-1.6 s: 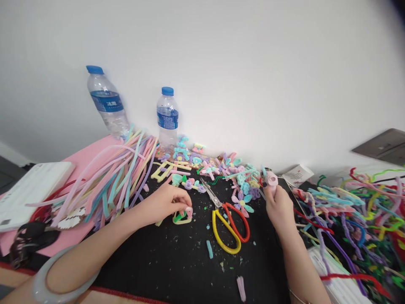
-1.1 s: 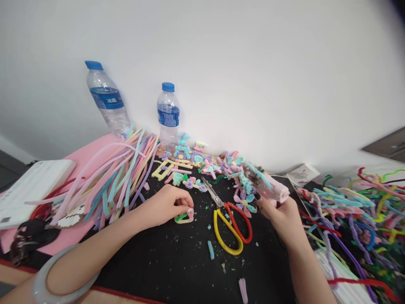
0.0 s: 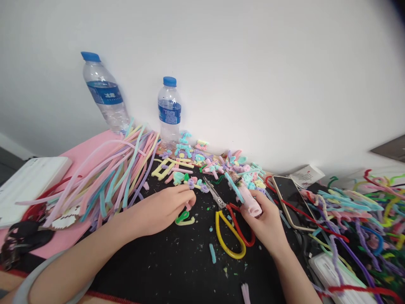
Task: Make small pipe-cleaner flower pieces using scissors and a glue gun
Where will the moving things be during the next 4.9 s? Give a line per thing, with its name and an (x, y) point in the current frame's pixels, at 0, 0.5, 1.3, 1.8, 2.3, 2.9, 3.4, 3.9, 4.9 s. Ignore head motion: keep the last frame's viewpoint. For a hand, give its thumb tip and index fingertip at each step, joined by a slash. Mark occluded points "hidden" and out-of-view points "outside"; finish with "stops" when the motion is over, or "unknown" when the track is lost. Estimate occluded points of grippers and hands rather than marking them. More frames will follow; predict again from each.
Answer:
pale pink glue gun: (246, 198) (249, 197) (250, 205) (244, 212) (243, 211) (239, 208) (236, 208) (237, 207) (245, 187)
curved yellow pipe-cleaner piece with green leaf: (184, 219) (184, 219) (194, 209) (198, 213) (199, 211) stops
left hand: (185, 202)/(189, 212) (188, 208)/(189, 213) (197, 206)/(195, 210) (197, 208)/(193, 212) (199, 207)/(194, 210) (199, 193)/(196, 200) (200, 194)/(195, 203) stops
right hand: (243, 207)/(241, 198) (244, 205)/(243, 199) (245, 215)/(241, 208) (245, 227)/(237, 217) (243, 223)/(237, 213) (234, 217)/(231, 210) (232, 218)/(227, 213) (233, 216)/(231, 216) (249, 200)/(254, 182)

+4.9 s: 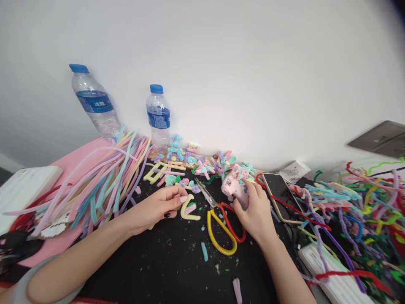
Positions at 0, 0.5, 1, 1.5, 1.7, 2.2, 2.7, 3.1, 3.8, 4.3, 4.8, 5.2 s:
pale pink glue gun: (234, 185) (231, 193) stops
curved yellow pipe-cleaner piece with green leaf: (189, 209) (190, 250) (189, 251) (192, 228) (196, 218) (199, 223) (200, 224) (201, 225) (202, 223) (204, 207) (202, 209) (200, 205)
small pink pipe-cleaner flower coil: hidden hidden hidden (211, 203) (212, 207) (203, 219) hidden hidden hidden (209, 216) (203, 218) (204, 213)
left hand: (189, 195)/(185, 203) (197, 233)/(194, 237) (196, 234)/(185, 240) (196, 215)/(194, 220) (196, 208)/(195, 212) (199, 212)/(197, 216) (200, 213)/(197, 218) (200, 213)/(198, 218) (199, 214)/(198, 219) (193, 216)/(204, 219) (194, 206)/(194, 209) (197, 205)/(194, 195)
right hand: (238, 198)/(242, 179) (201, 220)/(194, 222) (193, 219)/(189, 227) (216, 205)/(218, 200) (218, 209)/(216, 205) (208, 219)/(211, 217) (209, 217)/(210, 217) (209, 215)/(211, 215) (207, 213)/(210, 214) (214, 204)/(214, 218) (213, 205)/(212, 216) (207, 211)/(207, 213)

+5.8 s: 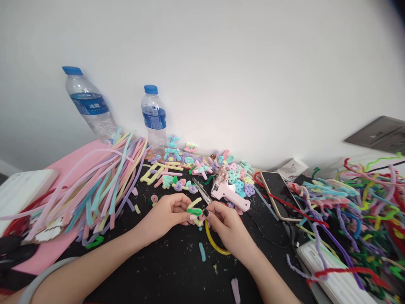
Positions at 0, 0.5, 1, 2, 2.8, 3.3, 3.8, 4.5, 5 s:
curved yellow pipe-cleaner piece with green leaf: (195, 210) (195, 211) (193, 213) (192, 213) (189, 207) (190, 209) (175, 219) stops
small pink pipe-cleaner flower coil: (199, 222) (199, 222) (199, 223) (199, 221) (198, 209) (197, 207) (183, 218) stops
left hand: (198, 215)/(193, 211) (199, 220)/(193, 211) (201, 223)/(195, 217) (202, 226)/(200, 217) (199, 212)/(190, 210) (192, 210)/(186, 210) (178, 215)/(171, 212) (160, 205)/(156, 205) (162, 204)/(165, 203)
right hand: (206, 212)/(208, 222) (207, 211)/(210, 224) (204, 213)/(206, 226) (204, 213)/(206, 227) (203, 218)/(202, 217) (204, 218)/(201, 214) (217, 205)/(213, 199) (218, 204)/(220, 213) (219, 204)/(220, 211)

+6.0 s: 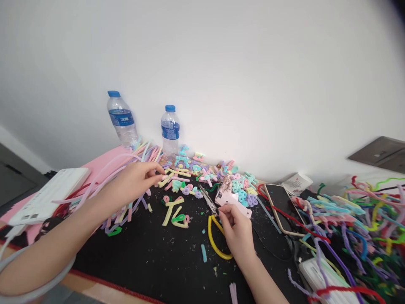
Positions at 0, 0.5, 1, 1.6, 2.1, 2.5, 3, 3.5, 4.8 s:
T-shaped yellow pipe-cleaner piece: (171, 207) (171, 207) (171, 207) (171, 207) (171, 207) (171, 207) (171, 207) hidden (203, 201)
short pink pipe-cleaner strip: hidden hidden hidden (209, 214) (202, 210) (201, 213) (199, 215) (201, 211) (215, 205)
left hand: (165, 175)/(164, 177) (153, 169)/(153, 172) (208, 173)/(210, 169) (215, 206)/(207, 205) (200, 200)/(200, 199) (202, 207)/(196, 214) (192, 192)/(187, 202) unknown
right hand: (221, 211)/(220, 216) (223, 211)/(224, 221) (223, 210)/(226, 228) (211, 222)/(207, 218) (212, 220)/(206, 225) (212, 220)/(206, 225) (210, 223)/(199, 221) (211, 220)/(201, 216) (224, 211)/(217, 212)

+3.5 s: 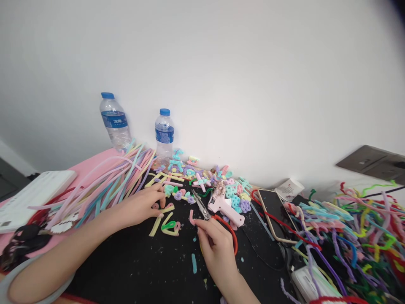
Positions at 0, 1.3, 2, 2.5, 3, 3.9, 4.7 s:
T-shaped yellow pipe-cleaner piece: hidden (193, 208) (198, 215) stops
short pink pipe-cleaner strip: (192, 218) (207, 211) (201, 219) (195, 231) (193, 233) (193, 226) (194, 233)
right hand: (202, 227)/(192, 223) (215, 218)/(208, 218) (208, 223)/(202, 225) (196, 231)/(198, 236) (196, 234)/(198, 240) (202, 229)/(193, 232) (200, 229)/(197, 235)

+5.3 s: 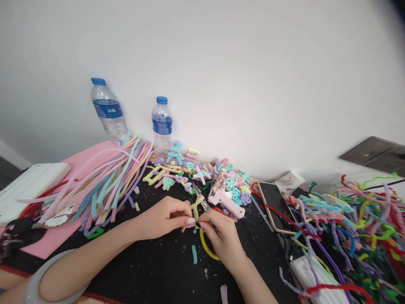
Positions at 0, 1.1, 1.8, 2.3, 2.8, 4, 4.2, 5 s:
short pink pipe-cleaner strip: (194, 223) (197, 221) (198, 222) (195, 223) (195, 229) (194, 217) (192, 219) (187, 218)
left hand: (195, 219)/(189, 228) (197, 217)/(188, 226) (194, 223)/(194, 227) (190, 222)/(190, 232) (195, 235)/(192, 237) (196, 205)/(194, 218) (196, 202)/(195, 213) (193, 202)/(191, 210)
right hand: (201, 221)/(197, 227) (201, 219)/(203, 224) (204, 215)/(206, 222) (202, 217)/(203, 223) (198, 224)/(199, 230) (198, 229)/(192, 225) (205, 221)/(200, 218) (209, 217)/(202, 213)

